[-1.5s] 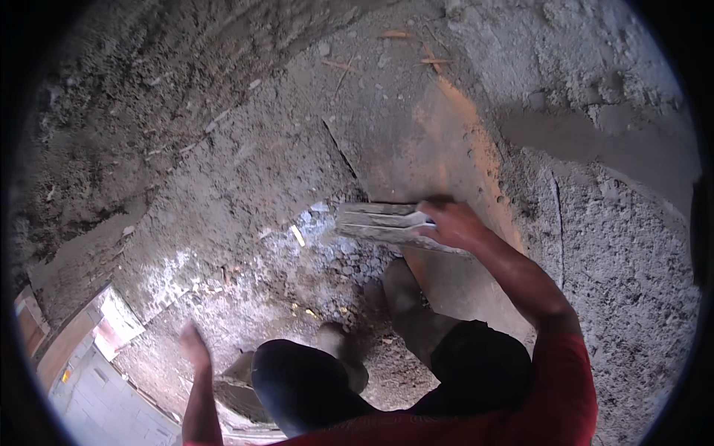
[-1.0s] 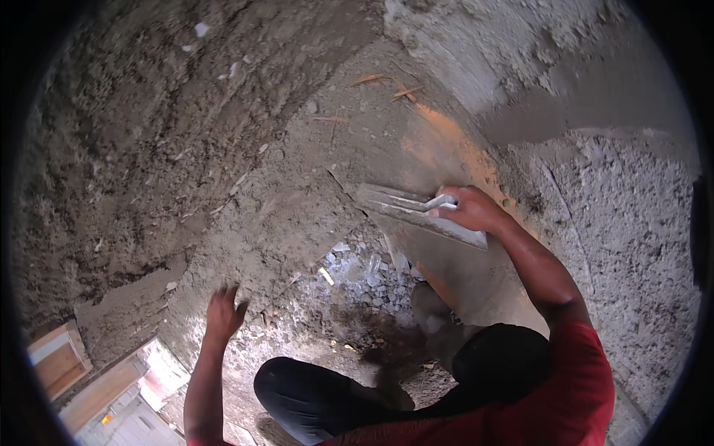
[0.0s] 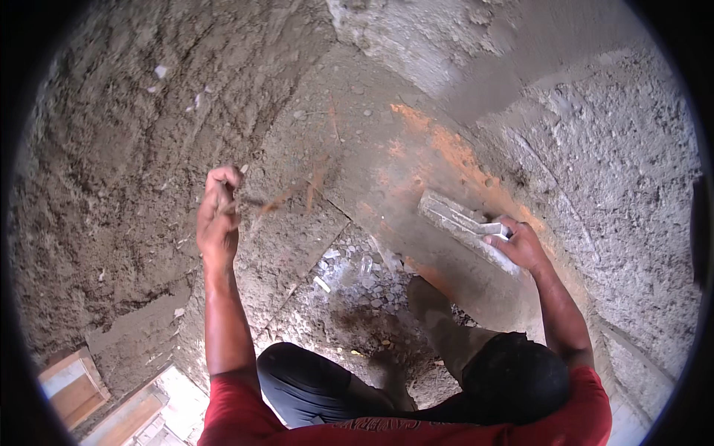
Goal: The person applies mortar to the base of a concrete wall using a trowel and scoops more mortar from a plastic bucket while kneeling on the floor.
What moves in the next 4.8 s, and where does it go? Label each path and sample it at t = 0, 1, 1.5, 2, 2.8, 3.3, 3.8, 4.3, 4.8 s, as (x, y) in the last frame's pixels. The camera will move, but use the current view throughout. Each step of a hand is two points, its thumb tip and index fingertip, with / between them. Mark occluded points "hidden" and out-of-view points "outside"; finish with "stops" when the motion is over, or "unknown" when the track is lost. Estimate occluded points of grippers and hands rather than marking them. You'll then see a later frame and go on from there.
metal plastering trowel: (469, 230) (405, 203) (390, 119) (341, 146) (379, 124) (410, 125) (415, 114) (378, 185) (375, 105)
plastic mortar bucket: (293, 440) (293, 440) (293, 440) (285, 441) (274, 340) (346, 311) (351, 295) (348, 299) (345, 298)
left hand: (235, 200)/(233, 198) (189, 345)/(190, 349) outside outside (255, 392)/(236, 362) (296, 326)/(298, 319) (287, 296)/(292, 294) stops
right hand: (489, 241)/(491, 227) (440, 220)/(445, 204) (370, 105)/(397, 97) (327, 135)/(348, 122) (374, 111)/(403, 109) (401, 106)/(421, 104) (397, 119)/(423, 105) (384, 179)/(406, 167) (377, 92)/(399, 92)

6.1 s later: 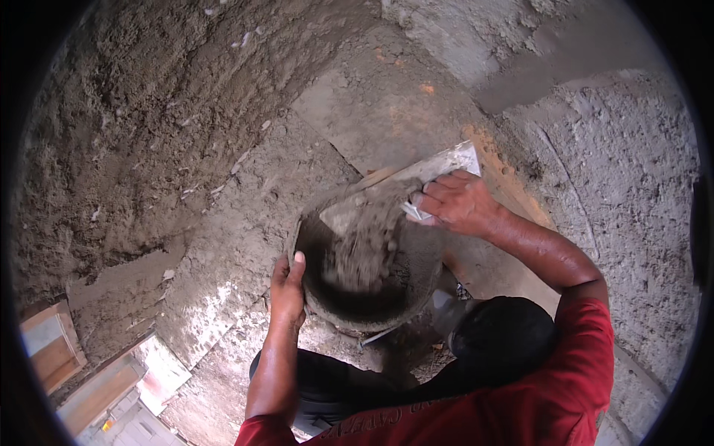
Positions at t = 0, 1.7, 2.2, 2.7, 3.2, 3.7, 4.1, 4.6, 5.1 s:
metal plastering trowel: (402, 190) (389, 81) (431, 75) (452, 147) (421, 75) (400, 199) (401, 176) (428, 83) (465, 165)
plastic mortar bucket: (366, 262) (359, 303) (359, 303) (359, 293) (363, 266) stops
thin wooden stick: (374, 178) (214, 387) hidden hidden hidden hidden hidden hidden hidden
left hand: (299, 255)/(296, 250) (236, 392)/(243, 396) (237, 371)/(237, 366) (295, 294)/(283, 294) (290, 259)/(294, 262) (287, 254)/(293, 255) (288, 265)/(292, 267) (292, 270)/(297, 274) (290, 261)/(300, 269)
right hand: (419, 214)/(425, 195) (408, 68)/(418, 82) (426, 65)/(442, 81) (468, 148)/(481, 142) (412, 66)/(433, 68) (420, 217)/(429, 192) (402, 161)/(413, 155) (438, 73)/(454, 89) (482, 167)/(493, 156)

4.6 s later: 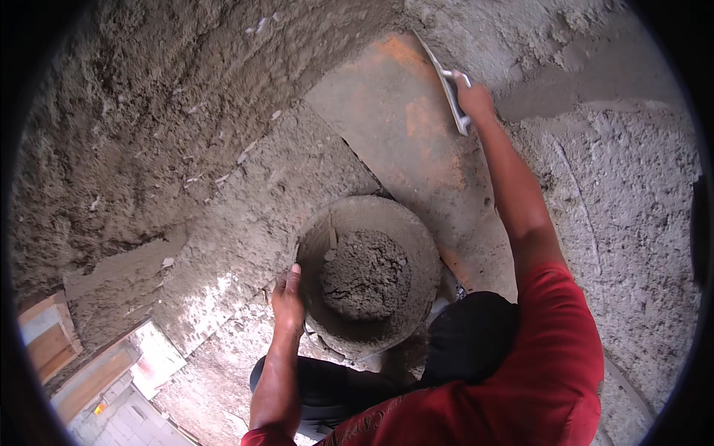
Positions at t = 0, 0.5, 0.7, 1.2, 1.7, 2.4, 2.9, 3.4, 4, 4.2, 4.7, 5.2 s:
metal plastering trowel: (444, 83) (477, 170) (432, 78) (432, 75) (348, 140) (264, 312) (281, 265) (301, 221) (355, 197) (348, 203) (318, 190) (339, 196)
plastic mortar bucket: (368, 275) (368, 272) (368, 274) (371, 265) (351, 309) (294, 397) (298, 400) (300, 390) (300, 393) (303, 393) (299, 395) (299, 400)
left hand: (296, 268)/(300, 271) (294, 259)/(304, 267) (293, 260)/(301, 267) (304, 248)/(303, 255) (303, 312)/(299, 300) (290, 427)/(302, 420) (270, 419)/(277, 419) (270, 414)/(280, 416) (268, 415)/(277, 415) stops
right hand: (455, 74)/(470, 91) (493, 174)/(505, 163) (439, 78)/(458, 78) (442, 84)/(457, 66) (375, 130)/(381, 93) (261, 303)/(264, 283) (288, 256)/(300, 232) (297, 241)/(309, 225) (344, 222)/(362, 217) (341, 222)/(358, 215) (313, 212)/(332, 212) (336, 212)/(351, 208)

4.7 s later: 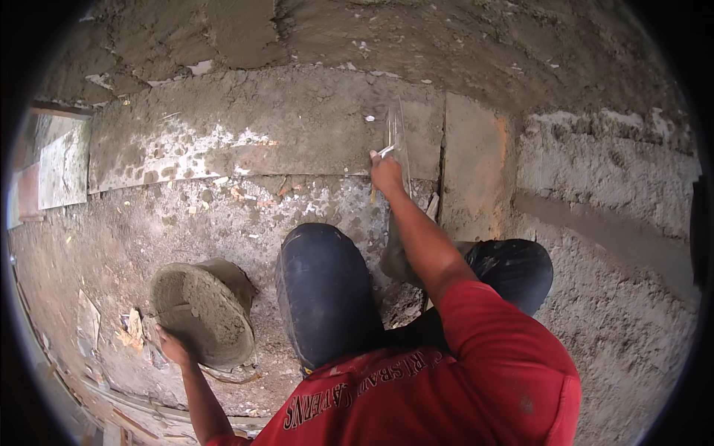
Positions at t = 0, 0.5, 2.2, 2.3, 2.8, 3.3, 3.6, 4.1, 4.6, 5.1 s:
metal plastering trowel: (397, 145) (398, 161) (421, 137) (416, 158) (363, 114) (267, 167) (286, 133) (303, 162) (317, 143) (276, 92)
plastic mortar bucket: (204, 314) (200, 320) (208, 313) (207, 312) (217, 303) (222, 264) (218, 284) (223, 298) (213, 287) (215, 278)
left hand: (158, 325)/(161, 331) (157, 331)/(161, 336) (161, 325)/(165, 328) (162, 326)/(167, 327) (181, 326)/(185, 314) (184, 288)/(171, 276) (189, 319)/(179, 310) (197, 333)/(190, 331) (172, 310)/(167, 304) (168, 296)/(159, 294)
right hand: (381, 154)/(386, 166) (388, 168)/(395, 175) (437, 161)/(444, 151) (439, 169)/(443, 154) (348, 108)/(365, 100) (274, 186)/(272, 181) (321, 139)/(319, 112) (314, 152)/(317, 132) (328, 130)/(334, 110) (261, 96)/(278, 82)

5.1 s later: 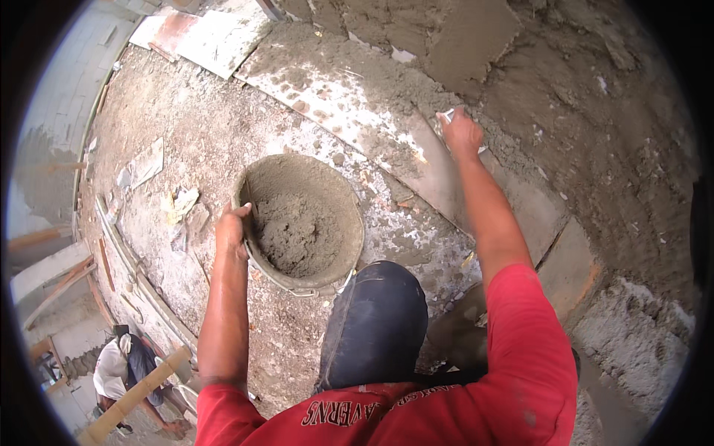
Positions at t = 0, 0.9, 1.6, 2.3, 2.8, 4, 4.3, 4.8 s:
metal plastering trowel: (452, 120) (487, 247) (508, 163) (390, 188) (530, 210) (410, 124) (467, 166) (399, 133)
plastic mortar bucket: (299, 223) (286, 225) (282, 224) (285, 231) (270, 216) (237, 188) (240, 190) (233, 192)
left hand: (249, 203)/(238, 195) (237, 205)/(237, 197) (236, 203)/(236, 196) (236, 218)/(234, 208) (216, 221)/(212, 193) (208, 223)/(200, 222) (214, 222)/(205, 222) (206, 222)/(199, 220)
right hand: (438, 115)/(457, 114) (505, 248)/(519, 237) (496, 159)/(511, 160) (412, 206)/(430, 187) (515, 214)/(527, 221) (395, 124)/(409, 128) (486, 174)/(499, 163) (402, 128)/(419, 116)

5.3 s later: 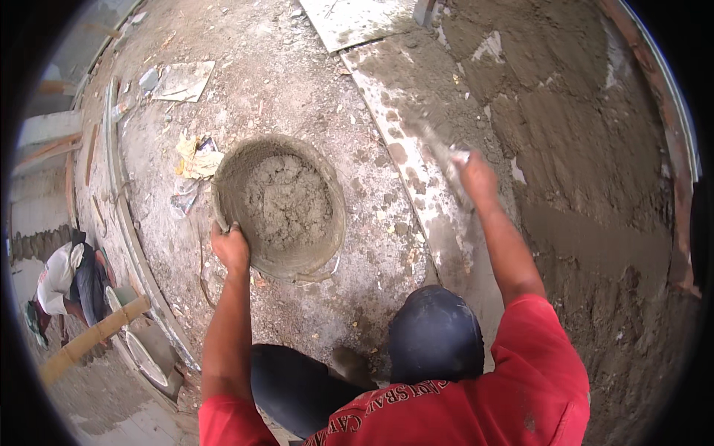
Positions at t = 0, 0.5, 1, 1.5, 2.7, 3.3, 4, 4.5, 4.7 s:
metal plastering trowel: (448, 165) (444, 90) (383, 58) (435, 69) (458, 210) (469, 143) (447, 190) (437, 74) (430, 65)
plastic mortar bucket: (279, 207) (276, 214) (269, 220) (283, 211) (273, 209) (285, 202) (285, 201) (276, 209) (278, 210)
left hand: (233, 223)/(221, 217) (233, 225)/(219, 221) (227, 235)/(211, 233) (234, 229)/(222, 225) (230, 226)/(215, 222) (234, 223)/(221, 217) (238, 223)/(226, 213) (231, 227)/(218, 221) (232, 229)/(214, 226)
right hand: (452, 165)/(471, 161) (445, 84)/(456, 94) (399, 50)/(404, 61) (435, 63)/(444, 72) (472, 217)/(486, 216) (473, 145)/(494, 141) (465, 186)/(478, 176) (438, 70)/(449, 75) (429, 65)/(444, 70)

